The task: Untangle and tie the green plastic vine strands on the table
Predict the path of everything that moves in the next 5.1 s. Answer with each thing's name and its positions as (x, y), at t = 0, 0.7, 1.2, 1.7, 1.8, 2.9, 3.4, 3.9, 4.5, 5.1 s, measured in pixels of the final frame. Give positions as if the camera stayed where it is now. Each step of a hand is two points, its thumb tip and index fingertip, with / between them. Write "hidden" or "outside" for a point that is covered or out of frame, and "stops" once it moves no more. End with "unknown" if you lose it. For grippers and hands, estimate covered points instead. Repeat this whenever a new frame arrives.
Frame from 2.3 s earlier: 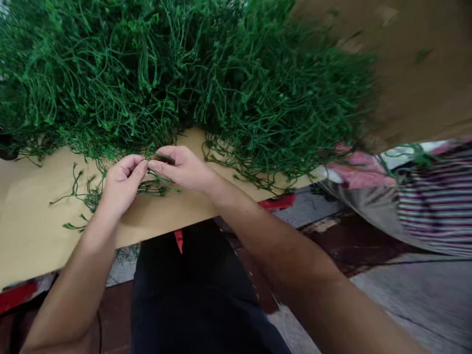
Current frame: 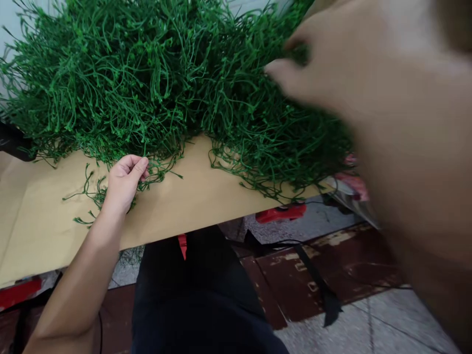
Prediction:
green plastic vine bunch: (150, 174) (150, 180) (148, 182) (123, 180) (141, 183) (138, 177) (134, 181) (138, 178) (148, 177) (148, 181)
short green plastic sprig: hidden hidden hidden (144, 236) (170, 169) hidden hidden hidden hidden hidden
left hand: (152, 157)/(146, 165) (156, 161)/(148, 171) (154, 157)/(146, 171) (118, 149)/(115, 164) (143, 154)/(139, 165) (136, 149)/(135, 160) (131, 149)/(133, 150) (131, 149)/(143, 144) (148, 158)/(150, 161) (161, 167)/(147, 163)
right hand: (245, 56)/(245, 104) (146, 165)/(156, 168) (153, 168)/(163, 176) (140, 199)/(147, 214) (166, 140)/(171, 160) unknown

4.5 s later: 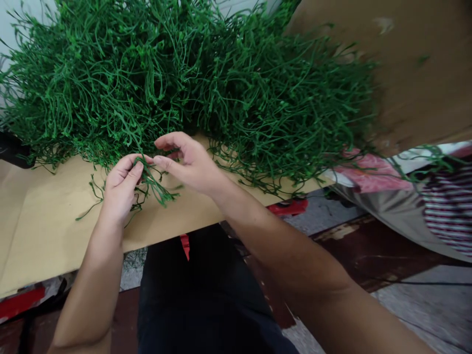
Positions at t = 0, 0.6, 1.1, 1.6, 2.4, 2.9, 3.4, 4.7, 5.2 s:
green plastic vine bunch: (147, 179) (148, 184) (150, 181) (151, 182) (131, 194) (158, 185) (152, 186) (139, 176) (142, 183)
left hand: (146, 161)/(148, 164) (159, 169)/(146, 165) (149, 164)/(155, 161) (154, 163)/(151, 174) (127, 156)/(133, 181) (168, 174)/(162, 162) (159, 165)/(155, 158) (129, 153)/(133, 161) (146, 157)/(144, 157)
right hand: (151, 162)/(155, 153) (140, 171)/(155, 170) (160, 150)/(156, 158) (152, 164)/(159, 175) (178, 103)/(191, 140) (189, 134)/(195, 104) (150, 180)/(160, 171) outside/(307, 5) (142, 173)/(152, 179)

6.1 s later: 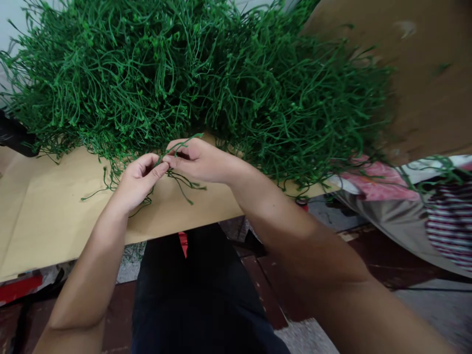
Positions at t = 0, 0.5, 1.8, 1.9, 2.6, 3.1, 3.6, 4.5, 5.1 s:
green plastic vine bunch: (164, 172) (162, 174) (145, 170) (145, 169) (145, 168) (139, 173) (141, 168) (145, 165) (145, 166)
left hand: (172, 166)/(165, 170) (172, 167)/(169, 179) (150, 146)/(149, 157) (149, 147)/(144, 156) (145, 146)/(145, 155) (138, 151)/(139, 158) (137, 145)/(143, 154) (151, 150)/(149, 155) (151, 150)/(148, 157)
right hand: (159, 163)/(172, 167) (162, 150)/(172, 165) (151, 172)/(157, 165) (148, 170)/(155, 167) (142, 162)/(154, 176) (139, 172)/(152, 187) (145, 163)/(154, 174) (143, 166)/(155, 165) (142, 172)/(149, 166)

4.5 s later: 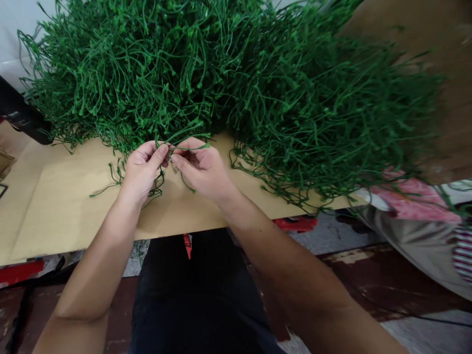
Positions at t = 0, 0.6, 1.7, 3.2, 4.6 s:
green plastic vine bunch: (164, 159) (164, 160) (131, 165) (144, 169) (161, 172)
left hand: (172, 144)/(169, 149) (172, 143)/(167, 151) (123, 136)/(123, 148) (146, 137)/(146, 148) (174, 148)/(166, 156)
right hand: (165, 159)/(174, 159) (164, 165)/(167, 160) (141, 248)/(142, 252) (141, 239)/(137, 245) (168, 162)/(171, 176)

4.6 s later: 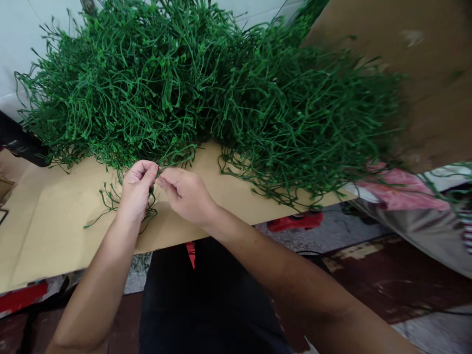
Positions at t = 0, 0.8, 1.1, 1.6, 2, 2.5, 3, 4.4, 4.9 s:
green plastic vine bunch: (153, 187) (152, 186) (155, 189) (126, 184) (120, 189) (134, 194) (170, 175) (167, 149) (158, 159)
left hand: (162, 164)/(156, 171) (154, 159)/(156, 167) (162, 162)/(158, 165) (129, 158)/(125, 166) (104, 132)/(108, 141) (113, 113)/(124, 109) (146, 144)/(147, 140) (139, 166)/(133, 150) (163, 143)/(153, 140)
right hand: (158, 178)/(162, 190) (295, 85)/(325, 47) (158, 179)/(159, 179) (148, 260)/(150, 266) unknown

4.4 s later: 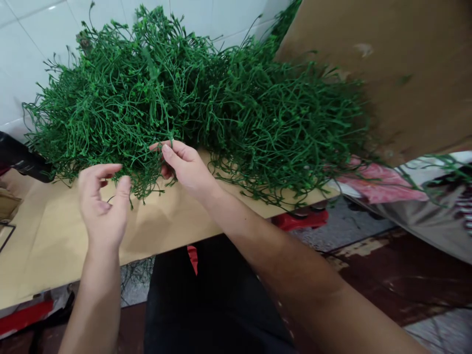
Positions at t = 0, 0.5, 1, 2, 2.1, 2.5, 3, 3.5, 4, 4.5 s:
green plastic vine bunch: (156, 162) (148, 172) (147, 172) (145, 177) (146, 179) (144, 182) (145, 183) (143, 189) (148, 185) (149, 179)
left hand: (131, 179)/(125, 165) (151, 158)/(143, 155) (145, 155)/(144, 158) (141, 155)/(150, 157) (141, 155)/(149, 158) (153, 158)/(155, 170) unknown
right hand: (156, 145)/(150, 150) (151, 168)/(148, 163) (153, 151)/(160, 154) (153, 158)/(160, 160) (155, 156)/(161, 161) (146, 161)/(161, 167) (153, 141)/(165, 164) (250, 64)/(259, 68) (153, 166)/(159, 172) (150, 156)/(168, 164)

